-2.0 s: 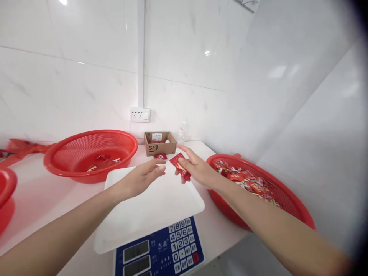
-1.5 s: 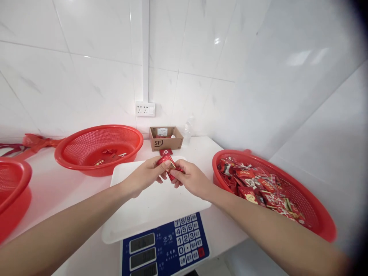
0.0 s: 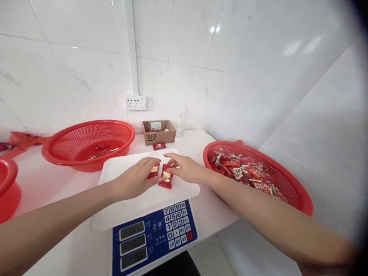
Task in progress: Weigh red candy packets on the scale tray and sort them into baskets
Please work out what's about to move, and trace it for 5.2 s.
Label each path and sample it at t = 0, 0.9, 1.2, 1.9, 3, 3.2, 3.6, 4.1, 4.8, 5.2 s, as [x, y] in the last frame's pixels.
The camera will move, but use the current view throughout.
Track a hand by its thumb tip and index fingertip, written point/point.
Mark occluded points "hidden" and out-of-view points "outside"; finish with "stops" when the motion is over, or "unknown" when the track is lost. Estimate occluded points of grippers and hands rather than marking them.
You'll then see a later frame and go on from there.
red candy packet with gold character: [153, 171] [166, 158] stops
red candy packet with gold character: [166, 177] [173, 163] stops
red candy packet with gold character: hidden hidden hidden hidden [167, 160] [159, 166] [157, 171] [154, 171] [152, 168] [153, 166]
red candy packet with dark logo: hidden hidden hidden hidden hidden hidden hidden [236, 168] [169, 175] [168, 179]
blue digital scale with white tray: [149, 205] [147, 202] [159, 192] [160, 189] stops
right hand: [166, 170]/[161, 155] [200, 185]/[191, 174] [205, 178]/[196, 170] [237, 169]/[230, 162] [172, 156]/[167, 155] [179, 157]/[176, 150] [235, 186]/[224, 173] [237, 169]/[231, 164] [173, 169]/[170, 162] [176, 174]/[171, 169]

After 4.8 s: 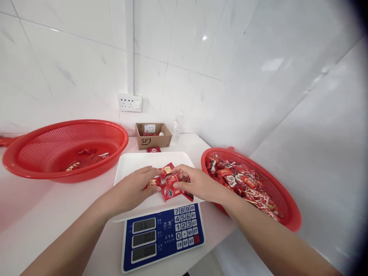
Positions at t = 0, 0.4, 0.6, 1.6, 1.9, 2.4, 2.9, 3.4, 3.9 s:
red candy packet with gold character: [154, 182] [152, 177] [153, 175] [150, 170] [150, 170] [152, 178] [151, 172] stops
red candy packet with dark logo: [171, 189] [168, 192] [166, 190] [161, 190] [161, 190] [157, 190] stops
red and black candy packet: [187, 192] hidden hidden [181, 190] [180, 187] [177, 188] stops
left hand: [160, 185]/[168, 177] [146, 176]/[152, 177] [155, 179]/[160, 175] [158, 193]/[164, 198] [158, 194]/[165, 196] [160, 180]/[163, 179] [160, 172]/[161, 171] [161, 173]/[161, 172] [157, 177]/[160, 173]
right hand: [175, 183]/[171, 174] [177, 187]/[171, 180] [176, 182]/[170, 176] [188, 194]/[178, 187] [178, 191]/[182, 188] [214, 169]/[211, 169] [238, 191]/[231, 176] [251, 179]/[240, 171] [249, 176]/[239, 168]

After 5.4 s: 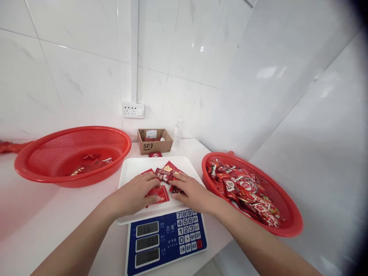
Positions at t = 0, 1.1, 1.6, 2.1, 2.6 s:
red candy packet with dark logo: [159, 195] [159, 195] [159, 195] [166, 191] [159, 190]
red and black candy packet: [175, 190] [179, 191] [181, 191] [184, 192] [180, 193]
left hand: [160, 196]/[163, 191] [160, 193]/[165, 181] [157, 194]/[158, 176] [167, 193]/[165, 179] [159, 195]/[160, 175]
right hand: [170, 195]/[166, 179] [169, 176]/[166, 172] [177, 197]/[170, 183] [183, 196]/[175, 185] [186, 191]/[176, 182]

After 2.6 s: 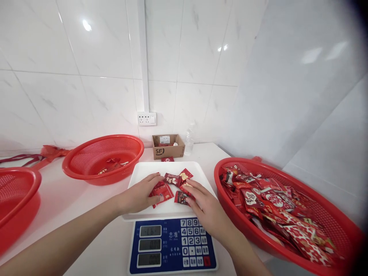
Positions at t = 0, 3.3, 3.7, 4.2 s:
empty red plastic basket: [16, 203] hidden hidden [109, 157]
right hand: [189, 197]/[180, 186] [220, 228]/[218, 222] [218, 229]/[218, 222] unknown

